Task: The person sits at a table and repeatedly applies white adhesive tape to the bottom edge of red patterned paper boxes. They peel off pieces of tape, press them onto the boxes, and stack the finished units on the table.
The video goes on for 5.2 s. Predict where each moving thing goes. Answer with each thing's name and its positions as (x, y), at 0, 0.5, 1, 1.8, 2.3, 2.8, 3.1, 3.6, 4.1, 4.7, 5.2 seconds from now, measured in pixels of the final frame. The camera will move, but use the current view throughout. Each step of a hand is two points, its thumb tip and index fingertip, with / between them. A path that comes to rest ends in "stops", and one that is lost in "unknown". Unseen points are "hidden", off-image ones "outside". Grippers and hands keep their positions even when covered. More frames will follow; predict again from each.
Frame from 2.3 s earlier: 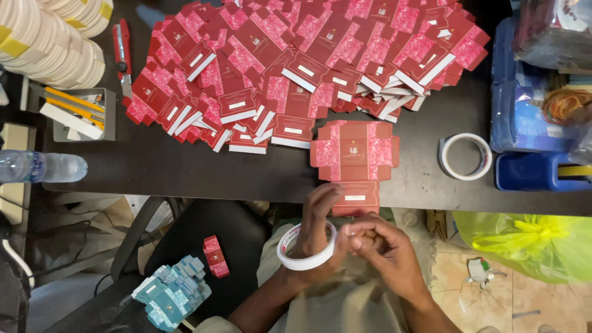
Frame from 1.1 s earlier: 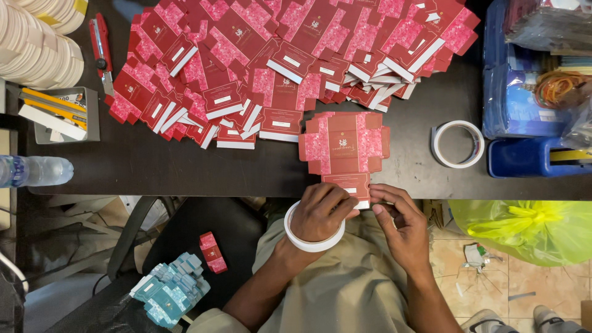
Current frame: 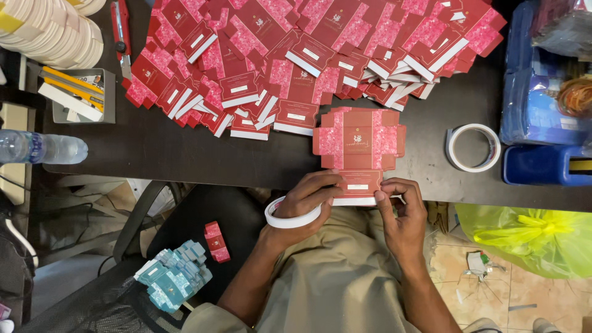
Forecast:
white adhesive tape roll: (293, 212) (292, 213) (294, 214) (286, 224) (285, 219) (283, 217) (314, 228) (314, 220) (322, 221) (327, 220) (328, 220)
flat red patterned paper box: (358, 148) (357, 148) (358, 148) (358, 150) (352, 131) (262, 25) stops
left hand: (330, 197)/(345, 194) (327, 196)/(344, 193) (328, 196)/(344, 193) (319, 203)/(340, 191) (338, 195)/(340, 184) (305, 195)/(287, 140) (356, 212)/(352, 175) (362, 206)/(362, 200) (368, 204)/(364, 200) (373, 203)/(363, 204) (373, 204)/(363, 204)
right hand: (379, 190)/(385, 189) (380, 191)/(386, 189) (349, 192)/(364, 176) (350, 204)/(352, 174) (391, 213)/(385, 182) (379, 211)/(371, 200) (364, 217)/(362, 206) (394, 211)/(397, 202) (379, 208)/(384, 188) (377, 207)/(386, 188) (390, 199)/(385, 187)

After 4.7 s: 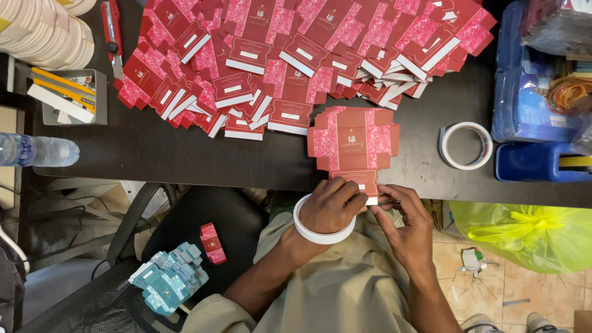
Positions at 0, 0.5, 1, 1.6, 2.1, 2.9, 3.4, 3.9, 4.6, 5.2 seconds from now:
white adhesive tape roll: (324, 218) (325, 219) (295, 208) (290, 215) (292, 218) (291, 218) (287, 224) (290, 227) (290, 212) (292, 216)
left hand: (370, 201)/(359, 202) (370, 201)/(359, 202) (342, 197)/(346, 191) (331, 196)/(343, 190) (332, 196)/(343, 189) (321, 201)/(344, 182) (321, 198)/(338, 189) (320, 198)/(334, 186) (338, 191)/(344, 189) (337, 192)/(346, 194)
right hand: (374, 205)/(382, 185) (386, 197)/(381, 185) (377, 192)/(382, 185) (377, 192)/(382, 185) (348, 190)/(359, 175) (338, 203)/(348, 173) (343, 203)/(345, 176) (349, 198)/(345, 178) (353, 198)/(347, 178) unknown

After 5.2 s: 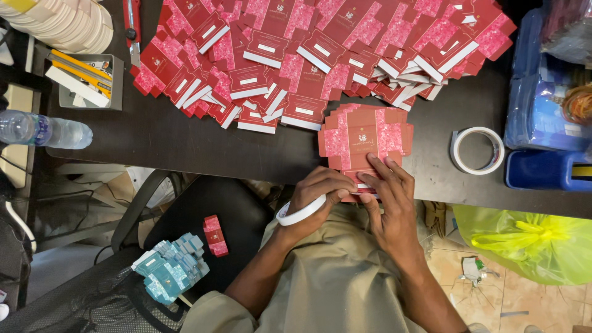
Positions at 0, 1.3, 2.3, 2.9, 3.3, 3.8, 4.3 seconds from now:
white adhesive tape roll: (302, 209) (301, 202) (303, 215) (294, 217) (293, 212) (246, 182) (320, 229)
flat red patterned paper box: (364, 146) (363, 147) (365, 144) (365, 143) (371, 137) (251, 41) (251, 41)
left hand: (348, 188)/(356, 190) (351, 190)/(356, 190) (350, 193)/(353, 189) (341, 194)/(340, 193) (337, 187)/(336, 191) (250, 146)/(227, 120) (355, 238)/(348, 172)

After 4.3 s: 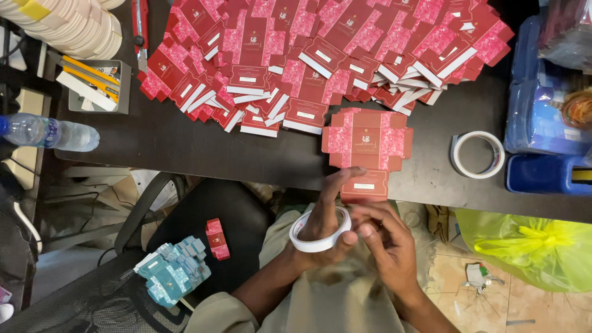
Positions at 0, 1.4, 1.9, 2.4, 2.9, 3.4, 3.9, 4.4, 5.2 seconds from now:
white adhesive tape roll: (320, 228) (328, 217) (328, 215) (329, 216) (330, 216) (301, 209) stops
left hand: (355, 237)/(348, 174) (379, 206)/(376, 199) (375, 204)/(373, 198) (377, 204)/(371, 200) (376, 202)/(367, 200) (343, 190)/(352, 185) stops
right hand: (364, 225)/(353, 217) (398, 206)/(397, 190) (394, 205)/(393, 189) (393, 204)/(392, 190) (387, 194)/(390, 188) (387, 194)/(392, 189) (380, 191)/(390, 184) (358, 191)/(364, 173) (355, 190)/(356, 171)

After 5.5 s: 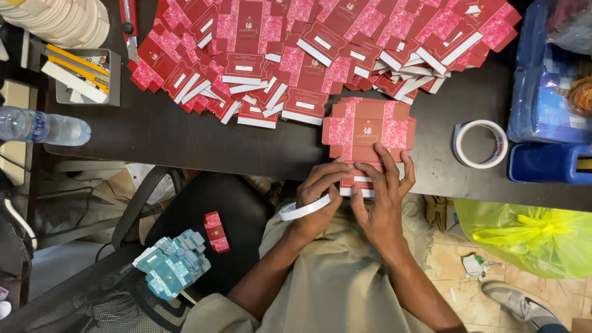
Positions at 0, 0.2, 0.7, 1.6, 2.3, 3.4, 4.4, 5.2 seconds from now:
white adhesive tape roll: (305, 206) (305, 211) (292, 212) (286, 199) (293, 201) (324, 202) (332, 204) (333, 205)
flat red patterned paper box: (366, 138) (368, 137) (365, 140) (356, 121) (383, 155) (220, 57) stops
flat red patterned paper box: hidden hidden hidden (379, 172) (379, 172) (379, 172) (367, 138) (367, 137)
left hand: (335, 183)/(353, 176) (334, 189)/(354, 178) (321, 181)/(339, 175) (327, 174)/(329, 163) (335, 180)/(334, 174) (327, 204)/(344, 147) (378, 196)/(372, 191) (375, 196)/(368, 191)
right hand: (354, 184)/(358, 163) (356, 183)/(359, 162) (366, 191)/(365, 164) (407, 193)/(394, 175) (380, 208)/(385, 175) (368, 207)/(350, 188) (399, 190)/(395, 180) (387, 186)/(391, 179)

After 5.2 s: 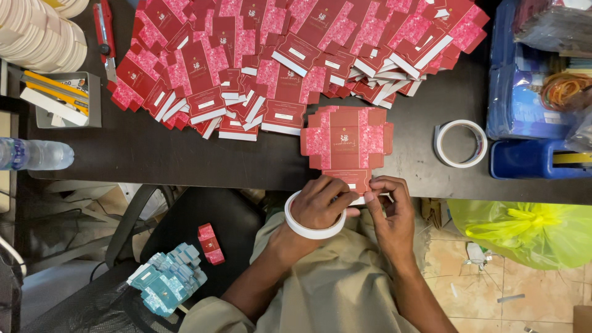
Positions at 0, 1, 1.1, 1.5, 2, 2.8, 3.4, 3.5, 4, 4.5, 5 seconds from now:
white adhesive tape roll: (315, 215) (277, 209) (278, 209) (280, 210) (282, 209) (284, 220) (229, 188) (224, 173) (295, 210) (307, 219) (313, 216)
flat red patterned paper box: (345, 146) (343, 147) (344, 146) (344, 148) (346, 150) (342, 151) (287, 83) (276, 64) stops
left hand: (357, 204)/(350, 199) (315, 195)/(330, 189) (316, 194)/(330, 190) (315, 193)/(330, 190) (314, 201)/(330, 187) (327, 199)/(338, 183) (265, 154)/(267, 150) (251, 140)/(259, 131) (300, 212)/(315, 154) (355, 205)/(355, 194) (361, 202)/(351, 199)
right hand: (369, 193)/(374, 184) (362, 193)/(374, 182) (353, 191)/(363, 177) (330, 192)/(335, 174) (329, 206)/(336, 175) (350, 199)/(335, 176) (389, 199)/(369, 189) (383, 201)/(362, 193) (346, 210)/(333, 193) (373, 203)/(365, 200) (379, 195)/(374, 181)

